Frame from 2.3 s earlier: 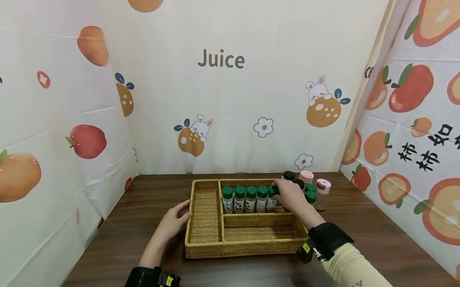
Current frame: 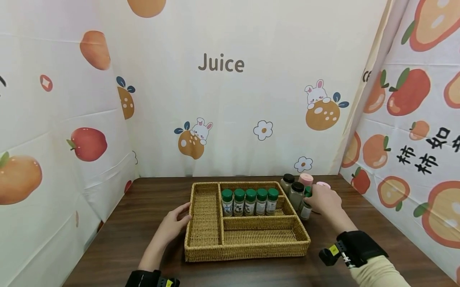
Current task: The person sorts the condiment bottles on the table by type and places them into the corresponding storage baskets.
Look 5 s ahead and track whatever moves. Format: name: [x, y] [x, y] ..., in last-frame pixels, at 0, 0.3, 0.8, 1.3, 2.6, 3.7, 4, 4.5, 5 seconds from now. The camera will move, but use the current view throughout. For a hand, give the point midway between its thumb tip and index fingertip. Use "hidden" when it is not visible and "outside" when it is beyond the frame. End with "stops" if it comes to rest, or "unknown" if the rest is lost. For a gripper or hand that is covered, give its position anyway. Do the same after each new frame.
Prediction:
green-capped spice bottle: [306, 208] [306, 205] [300, 193] [286, 190] [281, 201] stops
green-capped spice bottle: [308, 191] [308, 191] [308, 191] [308, 191] [308, 191] [308, 191] [308, 191] [308, 191] [308, 201]
right hand: [310, 202] [310, 198] [302, 185] [289, 182] [283, 194] [297, 183] [313, 181] [314, 193] [311, 193]

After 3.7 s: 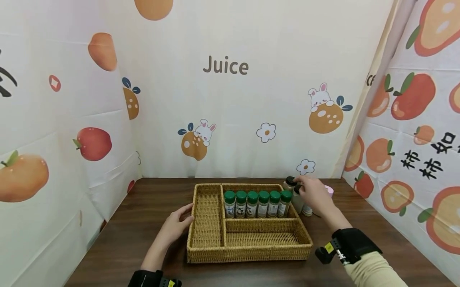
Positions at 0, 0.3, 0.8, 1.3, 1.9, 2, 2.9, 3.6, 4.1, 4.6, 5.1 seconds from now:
green-capped spice bottle: [308, 209] [308, 209] [308, 209] [310, 203] [309, 198] [306, 197] [244, 202] [232, 207] [237, 209] stops
right hand: [299, 186] [315, 184] [316, 196] [314, 196] [309, 189] [307, 190] [242, 193] [230, 200] [234, 205] [237, 208] [240, 207]

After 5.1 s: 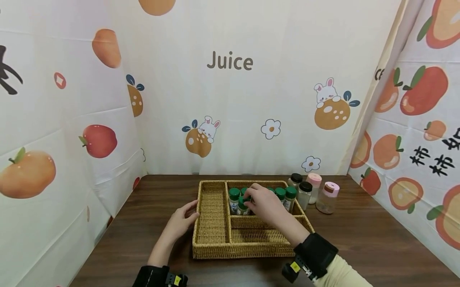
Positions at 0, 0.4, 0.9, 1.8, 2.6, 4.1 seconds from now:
black-lidded glass jar: [304, 195] [304, 195] [301, 195] [303, 196] [305, 195] [245, 171]
right hand: [244, 205] [266, 191] [295, 185] [302, 189] [305, 188] [243, 162]

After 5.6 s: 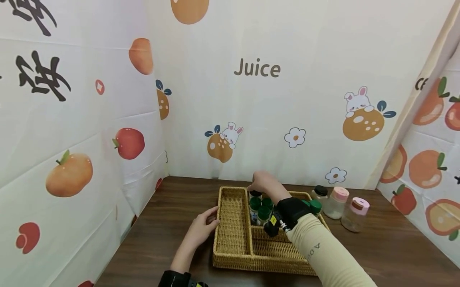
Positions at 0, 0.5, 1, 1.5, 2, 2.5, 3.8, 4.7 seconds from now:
black-lidded glass jar: [319, 195] [319, 195] [319, 195] [319, 195] [318, 194] [319, 195] [283, 183] [270, 193]
right hand: [252, 191] [270, 170] [302, 169] [319, 186] [317, 193] [319, 194] [281, 176] [267, 191]

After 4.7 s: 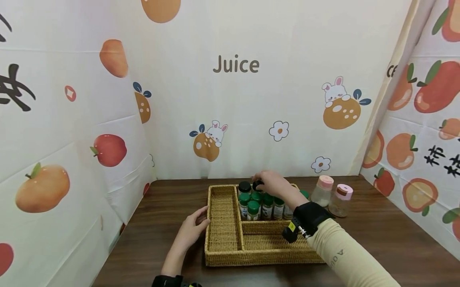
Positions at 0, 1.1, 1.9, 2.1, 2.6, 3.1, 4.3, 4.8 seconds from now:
glass jar with pink flip lid: [340, 200] [340, 200] [343, 198] [343, 197] [341, 199] [339, 201] [341, 211] [342, 187]
right hand: [255, 187] [311, 178] [343, 187] [341, 186] [340, 187] [338, 189] [342, 199] [351, 182]

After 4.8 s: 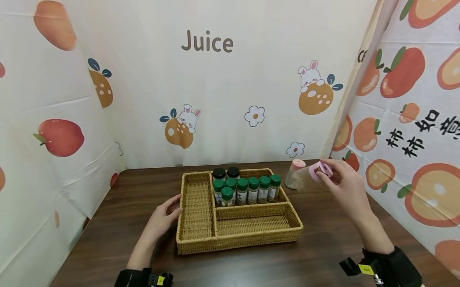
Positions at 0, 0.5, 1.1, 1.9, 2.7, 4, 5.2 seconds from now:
glass jar with pink flip lid: [310, 175] [263, 162] [200, 163] [195, 181] [193, 184] stops
peach-capped shaker with white contents: [295, 172] [295, 172] [295, 172] [295, 172] [295, 172] [291, 178] [239, 150]
right hand: [321, 169] [270, 152] [198, 153] [199, 174] [257, 160] [297, 164] [246, 140]

